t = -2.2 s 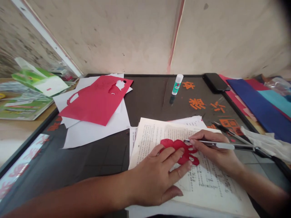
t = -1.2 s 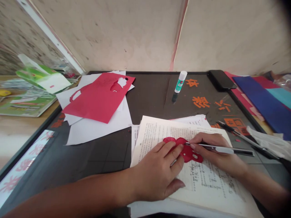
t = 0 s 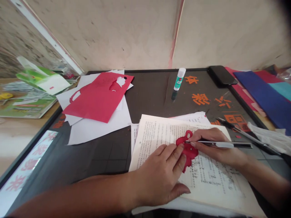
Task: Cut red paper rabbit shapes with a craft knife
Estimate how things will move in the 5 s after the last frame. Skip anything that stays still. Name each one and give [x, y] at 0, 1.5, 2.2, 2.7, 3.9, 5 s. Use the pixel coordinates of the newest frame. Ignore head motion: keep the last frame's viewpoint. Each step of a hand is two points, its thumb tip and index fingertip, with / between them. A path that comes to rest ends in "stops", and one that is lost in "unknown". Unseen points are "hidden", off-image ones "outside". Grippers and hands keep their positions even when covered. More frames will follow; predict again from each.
red paper rabbit cutout: [187, 151] [192, 149] [197, 135] [197, 132] [203, 137] [197, 152]
silver craft knife: [219, 144] [226, 135] [226, 139] [232, 140] [234, 142] [247, 128]
left hand: [193, 194]/[185, 156] [189, 178]/[185, 159] [190, 135]/[186, 124] [193, 132]/[187, 119] [191, 139]/[192, 140] [184, 160]/[186, 152]
right hand: [192, 142]/[192, 147] [198, 130]/[197, 130] [200, 137]/[195, 128] [199, 131]/[196, 135] [198, 134]/[195, 133] [219, 119]/[213, 114]

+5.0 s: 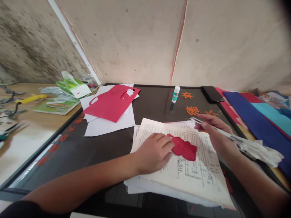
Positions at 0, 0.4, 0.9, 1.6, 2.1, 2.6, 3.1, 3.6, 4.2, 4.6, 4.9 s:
silver craft knife: [218, 131] [201, 137] [199, 134] [198, 135] [197, 136] [197, 135] [198, 135] [199, 137] [202, 143] [203, 147] [207, 138]
left hand: [172, 153]/[175, 148] [175, 168]/[176, 151] [175, 166]/[175, 147] stops
right hand: [200, 124]/[196, 120] [184, 141]/[182, 141] [183, 141]/[181, 141] [181, 142]/[181, 142] [181, 143]/[180, 142] [181, 142]/[182, 144] [182, 143]/[182, 144] [182, 143]/[184, 145] [182, 145]/[182, 148] [184, 147]/[183, 148] [200, 136]/[191, 136]

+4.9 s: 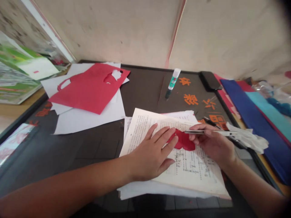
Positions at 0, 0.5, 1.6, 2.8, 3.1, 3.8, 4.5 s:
red paper rabbit cutout: [183, 139] [180, 139] [177, 137] [176, 135] [174, 137] [174, 138] [170, 142]
silver craft knife: [212, 133] [209, 133] [209, 143] [211, 152] [211, 152] [215, 142] [221, 132]
left hand: [173, 160]/[176, 140] [172, 159]/[175, 144] [173, 159]/[174, 143] [174, 165]/[175, 145] [175, 165]/[174, 147] [174, 166]/[175, 149] [161, 136]/[174, 141]
right hand: [204, 130]/[193, 129] [202, 131]/[191, 126] [187, 140]/[182, 139] [187, 144]/[181, 143] [185, 144]/[181, 144] [190, 138]/[186, 137] [204, 120]/[198, 121]

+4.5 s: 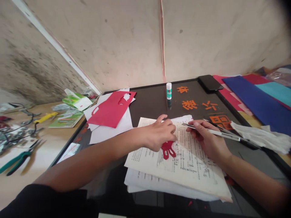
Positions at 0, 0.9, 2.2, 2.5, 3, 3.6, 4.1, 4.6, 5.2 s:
red paper rabbit cutout: [168, 146] [174, 134] [179, 142] [177, 144] [178, 144] [177, 144] [177, 144] [178, 144] [178, 141]
silver craft knife: [214, 132] [209, 140] [207, 140] [213, 138] [203, 139] [201, 140] [202, 142] stops
left hand: [159, 141]/[171, 145] [177, 130]/[178, 130] [164, 142]/[163, 133] [174, 161]/[172, 145] [174, 166]/[173, 147] [173, 165]/[172, 146] [174, 166]/[174, 147] [174, 165]/[174, 148] [174, 166]/[173, 144]
right hand: [194, 123]/[191, 125] [183, 134]/[182, 133] [185, 133]/[185, 137] [195, 125]/[191, 121] [182, 137]/[181, 136] [182, 140]/[179, 139] [183, 142]/[179, 140] [181, 140]/[179, 140] [181, 140]/[179, 141]

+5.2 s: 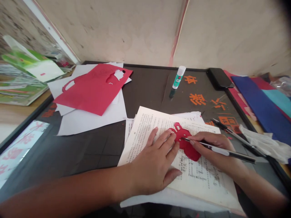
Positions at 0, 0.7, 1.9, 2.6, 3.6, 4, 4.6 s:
red paper rabbit cutout: [186, 142] [184, 138] [179, 137] [177, 143] [181, 141] [185, 145] [186, 143]
silver craft knife: [219, 150] [219, 164] [220, 147] [225, 151] [221, 149] [221, 149] [226, 138]
left hand: [182, 173]/[179, 144] [181, 169]/[178, 143] [185, 178]/[184, 152] [188, 187]/[187, 153] [187, 185]/[184, 151] [189, 191]/[184, 156] [183, 144]/[177, 134]
right hand: [191, 141]/[187, 141] [192, 147]/[186, 146] [191, 141]/[188, 140] [193, 143]/[191, 144] [192, 140]/[190, 139] [194, 140]/[191, 141] [203, 126]/[200, 122]

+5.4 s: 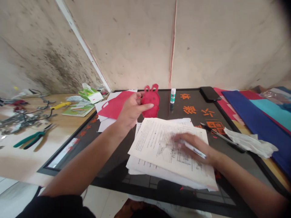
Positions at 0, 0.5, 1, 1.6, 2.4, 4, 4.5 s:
red paper rabbit cutout: [151, 102] [179, 132] [179, 134] [177, 133] [178, 129] [173, 132] [175, 133]
silver craft knife: [193, 149] [204, 136] [203, 135] [202, 136] [205, 135] [205, 130] [201, 122]
left hand: [156, 106]/[150, 96] [182, 132]/[181, 129] [175, 128]/[174, 133] [176, 130]/[173, 134] [173, 127]/[174, 131] [172, 155]/[174, 143] [176, 167]/[176, 147]
right hand: [182, 142]/[179, 141] [186, 133]/[189, 129] [183, 134]/[188, 130] [182, 135]/[187, 131] [184, 131]/[191, 128] [198, 122]/[190, 120] [184, 123]/[183, 120]

